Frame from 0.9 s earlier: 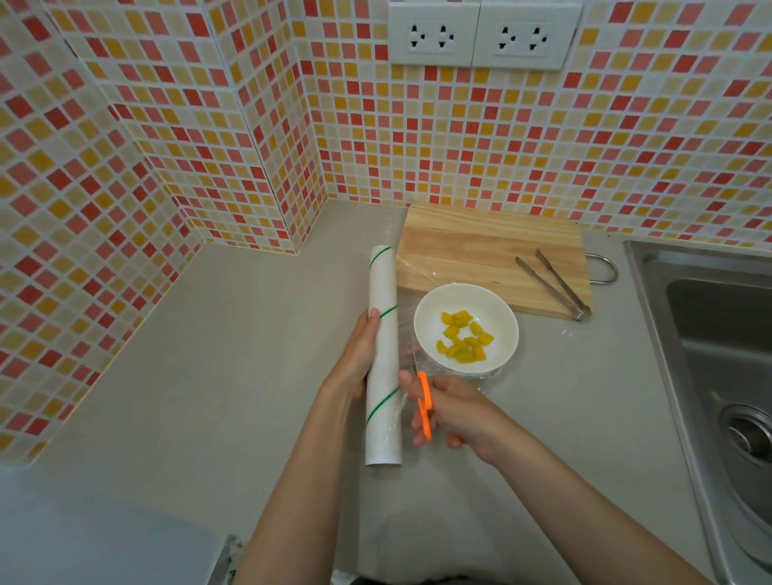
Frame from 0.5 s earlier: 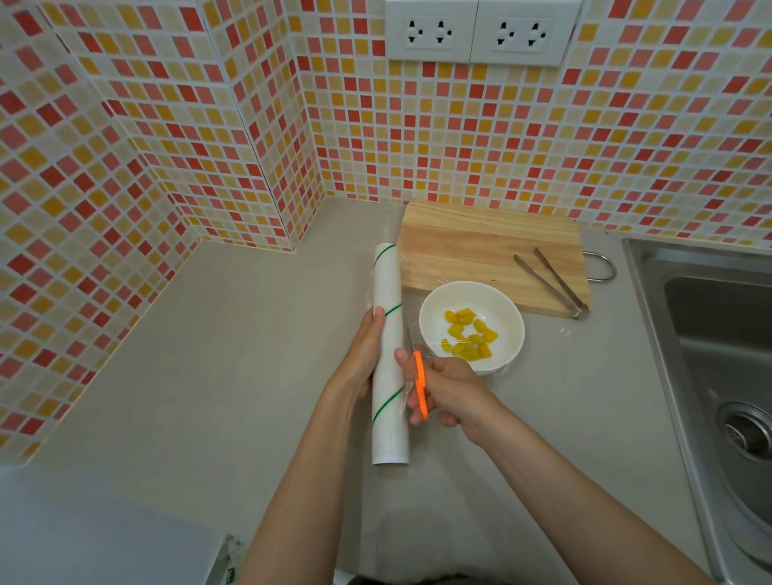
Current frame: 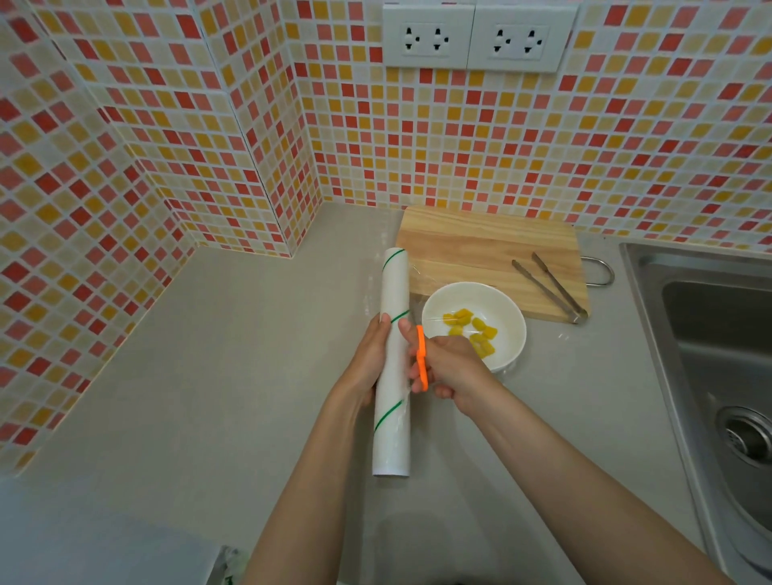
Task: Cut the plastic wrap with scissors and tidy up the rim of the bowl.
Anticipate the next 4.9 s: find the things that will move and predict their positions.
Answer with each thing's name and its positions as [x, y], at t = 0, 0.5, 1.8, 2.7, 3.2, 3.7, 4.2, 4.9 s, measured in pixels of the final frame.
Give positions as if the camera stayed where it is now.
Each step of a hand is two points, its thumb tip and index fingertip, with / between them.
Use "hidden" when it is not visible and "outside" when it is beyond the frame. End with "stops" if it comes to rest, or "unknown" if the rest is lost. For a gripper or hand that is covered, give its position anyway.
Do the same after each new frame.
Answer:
white plastic wrap roll with green stripes: [393, 359] [392, 360] [374, 371] [358, 346] [343, 368] stops
orange-handled scissors: [421, 345] [417, 311] [418, 265] [557, 357] [539, 361] [569, 362] stops
white bowl of yellow fruit pieces: [475, 327] [475, 327] [475, 327] [475, 327] [472, 320] [464, 331] [464, 350] [464, 350]
left hand: [393, 313]/[408, 339] [390, 314]/[407, 329] [376, 318]/[361, 292] [371, 354]/[344, 319] [428, 325]/[423, 316] [410, 291]/[417, 298] [414, 299]/[404, 335] [411, 284]/[409, 321]
right hand: [393, 321]/[409, 356] [394, 287]/[404, 325] [402, 236]/[407, 271] [560, 377]/[572, 367] [554, 375]/[550, 376] [501, 343]/[508, 314] [469, 285]/[469, 281] [489, 279]/[497, 297]

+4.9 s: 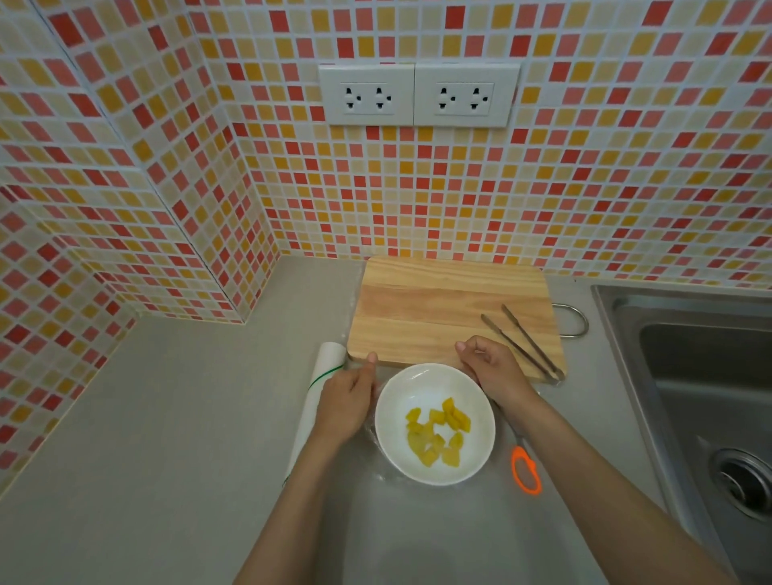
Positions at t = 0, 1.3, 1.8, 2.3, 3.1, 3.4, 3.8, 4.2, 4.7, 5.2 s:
white bowl of yellow fruit pieces: [434, 423] [434, 423] [432, 431] [429, 425] [433, 424] [447, 427] [446, 425] [443, 448] [440, 439] [439, 431]
clear plastic wrap sheet: [432, 421] [432, 434] [432, 433] [428, 424] [433, 424] [447, 429] [445, 426] [443, 448] [440, 439] [439, 431]
left hand: [371, 355]/[371, 398] [389, 371]/[384, 396] [393, 375]/[397, 381] [386, 390]/[383, 365] [366, 411]/[384, 388] [367, 433]/[383, 413] [379, 388]/[399, 370] [359, 417]/[377, 400] [376, 410]/[405, 392] [379, 408]/[397, 388]
right hand: [457, 343]/[466, 364] [475, 364]/[480, 388] [459, 377]/[459, 378] [463, 391]/[465, 404] [510, 396]/[461, 382] [560, 395]/[535, 371] [523, 395]/[494, 370] [553, 433]/[534, 404] [525, 425]/[515, 398] [507, 427]/[494, 399]

